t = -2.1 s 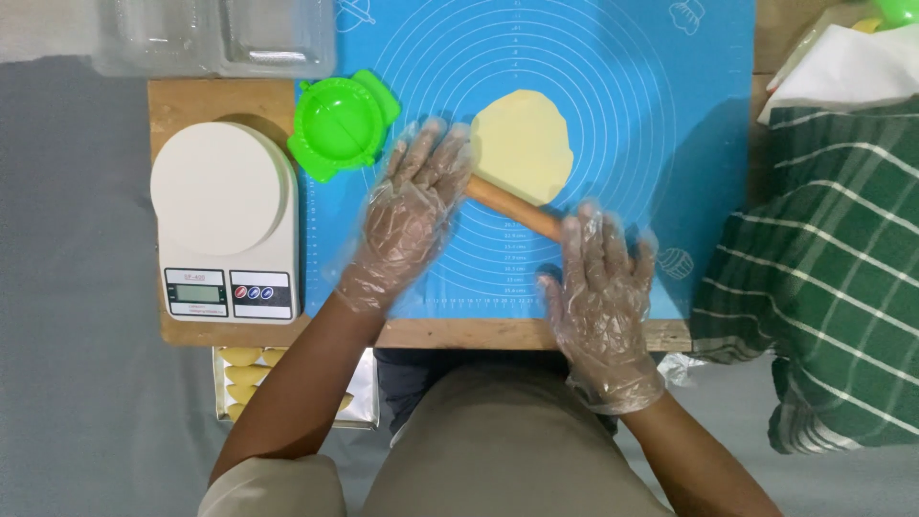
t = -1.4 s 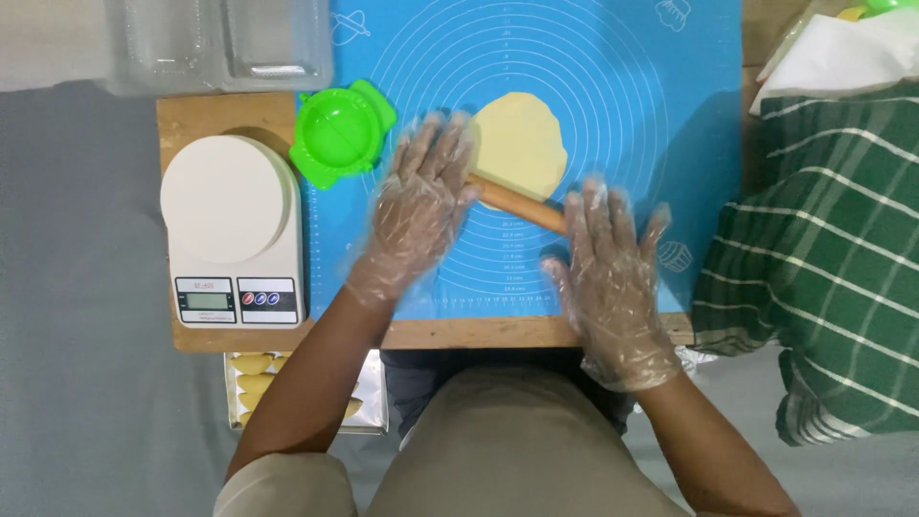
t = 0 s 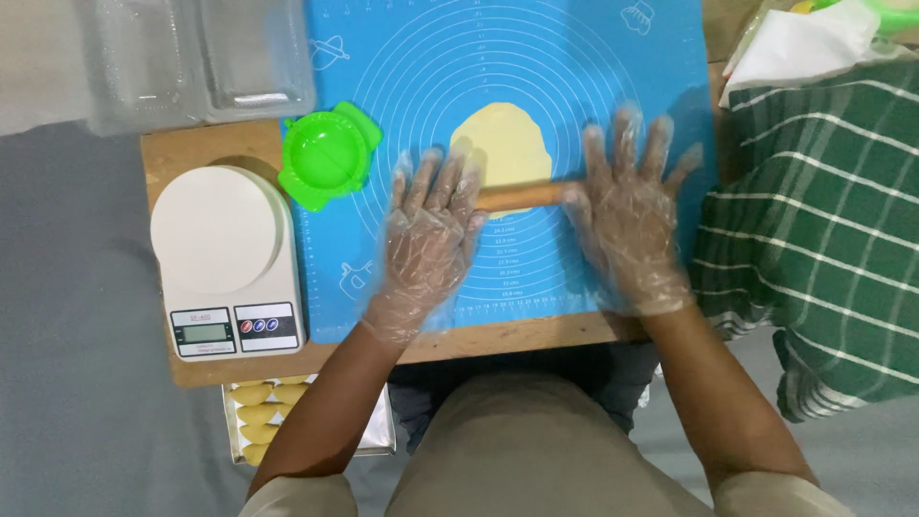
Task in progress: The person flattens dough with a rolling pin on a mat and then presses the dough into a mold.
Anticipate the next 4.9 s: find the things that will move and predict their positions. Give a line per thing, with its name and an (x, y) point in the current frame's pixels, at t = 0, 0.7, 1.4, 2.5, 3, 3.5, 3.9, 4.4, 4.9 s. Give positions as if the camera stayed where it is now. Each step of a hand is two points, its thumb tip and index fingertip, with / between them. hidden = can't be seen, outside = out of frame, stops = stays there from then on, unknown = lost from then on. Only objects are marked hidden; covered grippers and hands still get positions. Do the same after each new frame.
wooden rolling pin: (520, 197) (506, 159) (521, 174) (520, 188) (513, 141) (506, 166) (504, 194) (491, 210) (490, 145)
left hand: (484, 213)/(476, 165) (482, 178)/(468, 126) (465, 192)/(500, 148) (466, 196)/(465, 162) (488, 79)/(491, 23) (468, 121)/(479, 72) (455, 183)/(463, 127) (427, 204)/(433, 168) (455, 126)/(437, 74)
right hand: (568, 186)/(591, 123) (526, 97)/(530, 38) (557, 153)/(586, 90) (578, 193)/(583, 153) (573, 109)/(597, 59) (540, 173)/(573, 110) (511, 247)/(543, 176) (526, 267)/(536, 205) (534, 115)/(548, 57)

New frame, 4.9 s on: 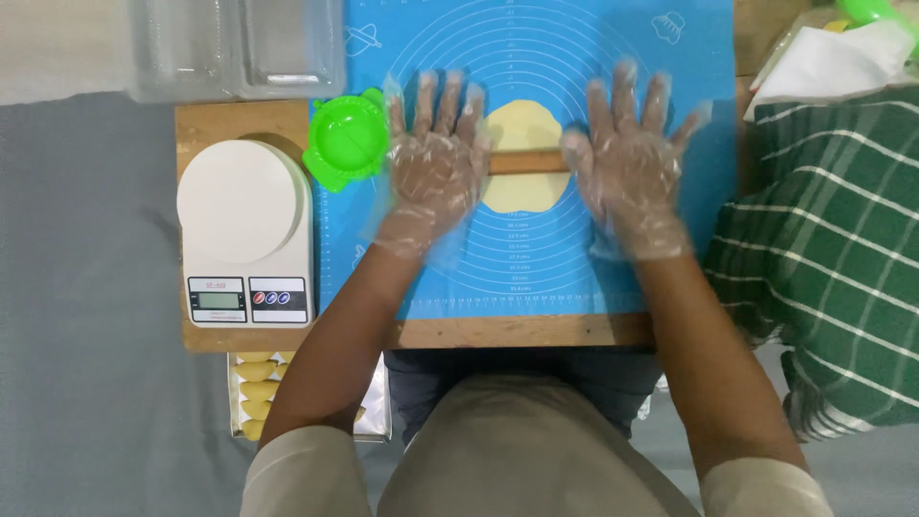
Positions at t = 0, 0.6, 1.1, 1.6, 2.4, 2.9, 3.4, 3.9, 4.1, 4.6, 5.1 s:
wooden rolling pin: (526, 162) (540, 210) (524, 165) (499, 145) (529, 157) (537, 167) (505, 140) (490, 131) (499, 129) (532, 139) (545, 129)
left hand: (492, 140)/(479, 88) (483, 217)/(487, 174) (490, 173)/(470, 120) (458, 138)/(437, 85) (500, 185)/(497, 134) (484, 201)/(488, 148) (460, 145)/(436, 98) (446, 129)/(419, 81) (460, 135)/(435, 84) (506, 169)/(489, 116) (508, 147)/(521, 132)
right hand: (573, 136)/(594, 79) (584, 234)/(602, 171) (562, 119)/(573, 64) (483, 65)/(488, 8) (546, 94)/(559, 41) (581, 133)/(611, 74) (509, 52)/outside (476, 30)/outside (492, 38)/outside (533, 75)/(539, 17) (547, 72)/(554, 28)

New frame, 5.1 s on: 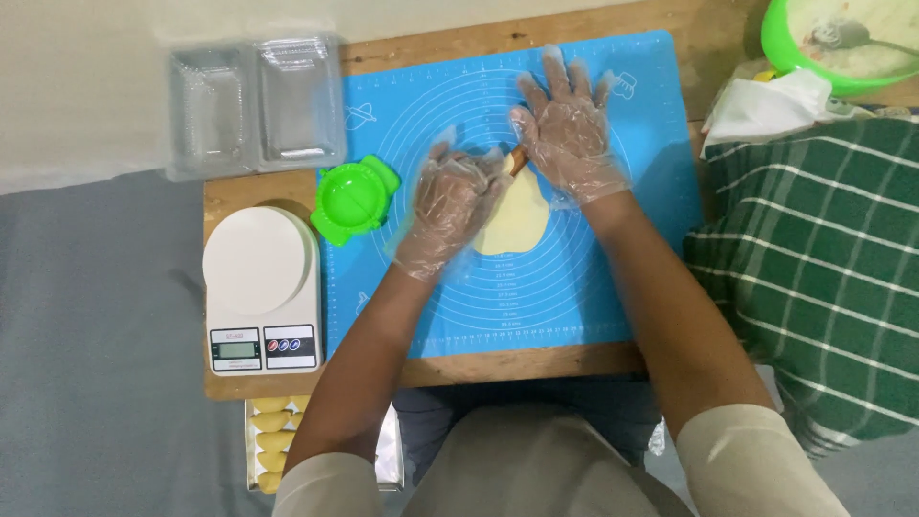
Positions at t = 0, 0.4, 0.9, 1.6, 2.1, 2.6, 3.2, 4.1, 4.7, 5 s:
wooden rolling pin: (517, 159) (515, 163) (514, 166) (539, 204) (587, 217) (629, 151) stops
flat yellow dough: (507, 207) (508, 206) (508, 209) (504, 205) (504, 205) (509, 213) (504, 208) (515, 146) (511, 178) (510, 177)
left hand: (483, 177)/(493, 163) (501, 166)/(489, 178) (492, 155)/(487, 169) (488, 158)/(493, 150) (498, 163)/(504, 144) (509, 167)/(514, 161) (484, 172)/(489, 144) (478, 156)/(480, 152) (490, 221)/(475, 215) (487, 235)/(472, 224)
right hand: (515, 111)/(519, 75) (519, 109)/(523, 76) (517, 117)/(519, 81) (561, 222)/(531, 183) (602, 230)/(606, 201) (590, 189)/(621, 160) (543, 198)/(545, 193) (547, 154)/(550, 153) (534, 217)/(537, 211) (544, 203)/(544, 191)

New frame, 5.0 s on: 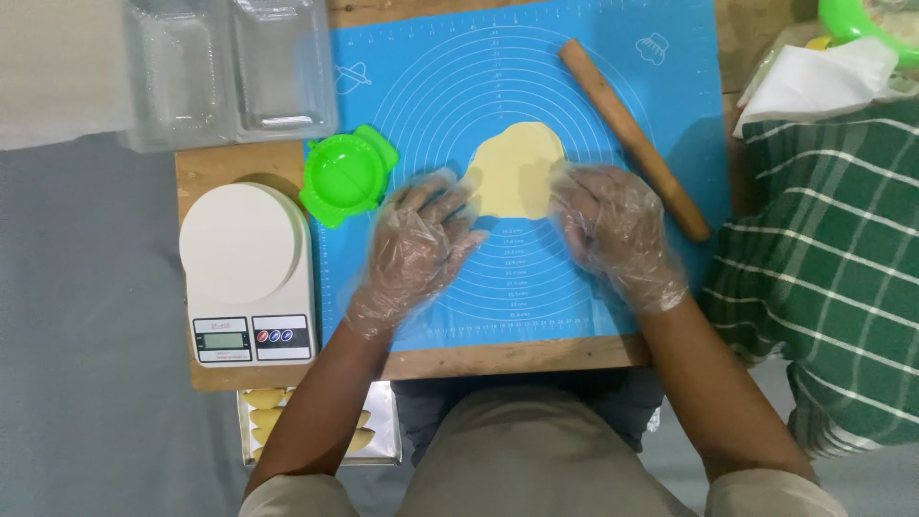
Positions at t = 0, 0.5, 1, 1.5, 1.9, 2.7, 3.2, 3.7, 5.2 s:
wooden rolling pin: (635, 141) (635, 141) (655, 127) (544, 177) (546, 191) (540, 213) (539, 218) (527, 230) (518, 204)
left hand: (489, 234)/(472, 220) (534, 202)/(546, 148) (532, 261)/(540, 202) (507, 137)/(498, 79) (501, 166)/(504, 112) (479, 195)/(488, 164) (493, 190)/(492, 142) (472, 205)/(472, 180) (471, 220)/(458, 180)
right hand: (552, 203)/(553, 189) (566, 188)/(574, 146) (661, 169)/(673, 140) (574, 190)/(579, 148) (567, 224)/(604, 160) (587, 233)/(596, 198) (557, 248)/(594, 189) (580, 243)/(575, 217) (562, 211)/(572, 180)

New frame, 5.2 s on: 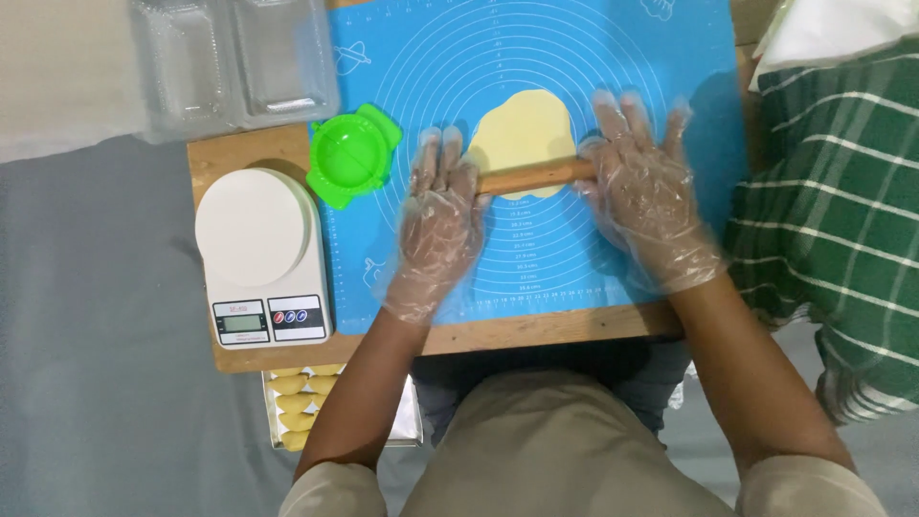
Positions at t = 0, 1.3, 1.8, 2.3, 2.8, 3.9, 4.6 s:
wooden rolling pin: (534, 177) (554, 146) (555, 175) (550, 163) (532, 124) (534, 93) (544, 119)
left hand: (486, 198)/(472, 157) (509, 145)/(513, 99) (496, 173)/(502, 132) (505, 180)/(487, 139) (476, 122)/(449, 69) (500, 132)/(476, 112) (512, 124)/(486, 69)
right hand: (580, 184)/(589, 150) (580, 173)/(607, 100) (575, 249)/(603, 178) (601, 148)/(604, 92) (546, 49)/outside outside (542, 44)/outside

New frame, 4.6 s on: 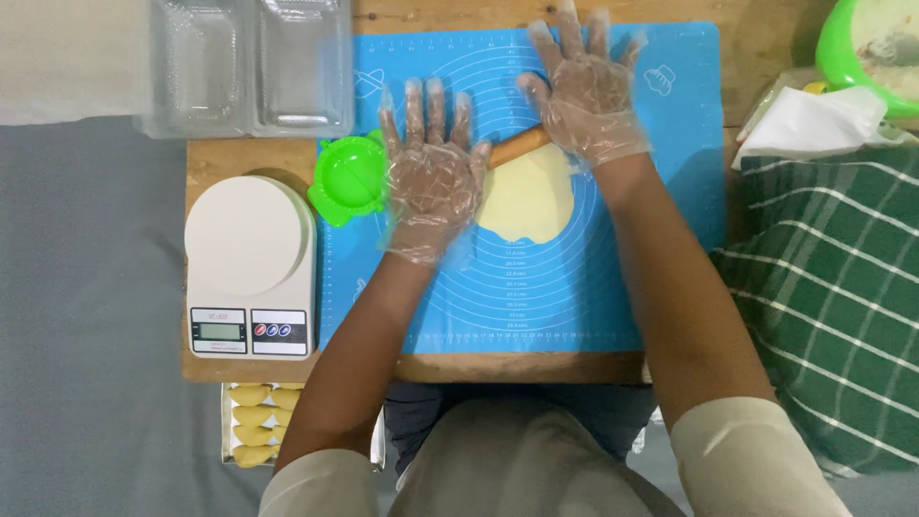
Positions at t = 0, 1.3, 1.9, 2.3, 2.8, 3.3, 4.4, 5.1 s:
wooden rolling pin: (517, 145) (544, 215) (553, 176) (556, 191) (551, 203) stops
left hand: (487, 145)/(467, 90) (476, 217)/(490, 190) (502, 170)/(511, 143) (514, 164)/(522, 123) (505, 177)/(513, 141) (492, 171)/(506, 151) (491, 187)/(496, 154) (501, 200)/(497, 159)
right hand: (522, 75)/(535, 28) (582, 243)/(603, 186) (609, 168)/(621, 150) (567, 232)/(619, 173) (548, 273)/(606, 215) (548, 285)/(597, 224) (589, 218)/(602, 170) (592, 216)/(604, 176)

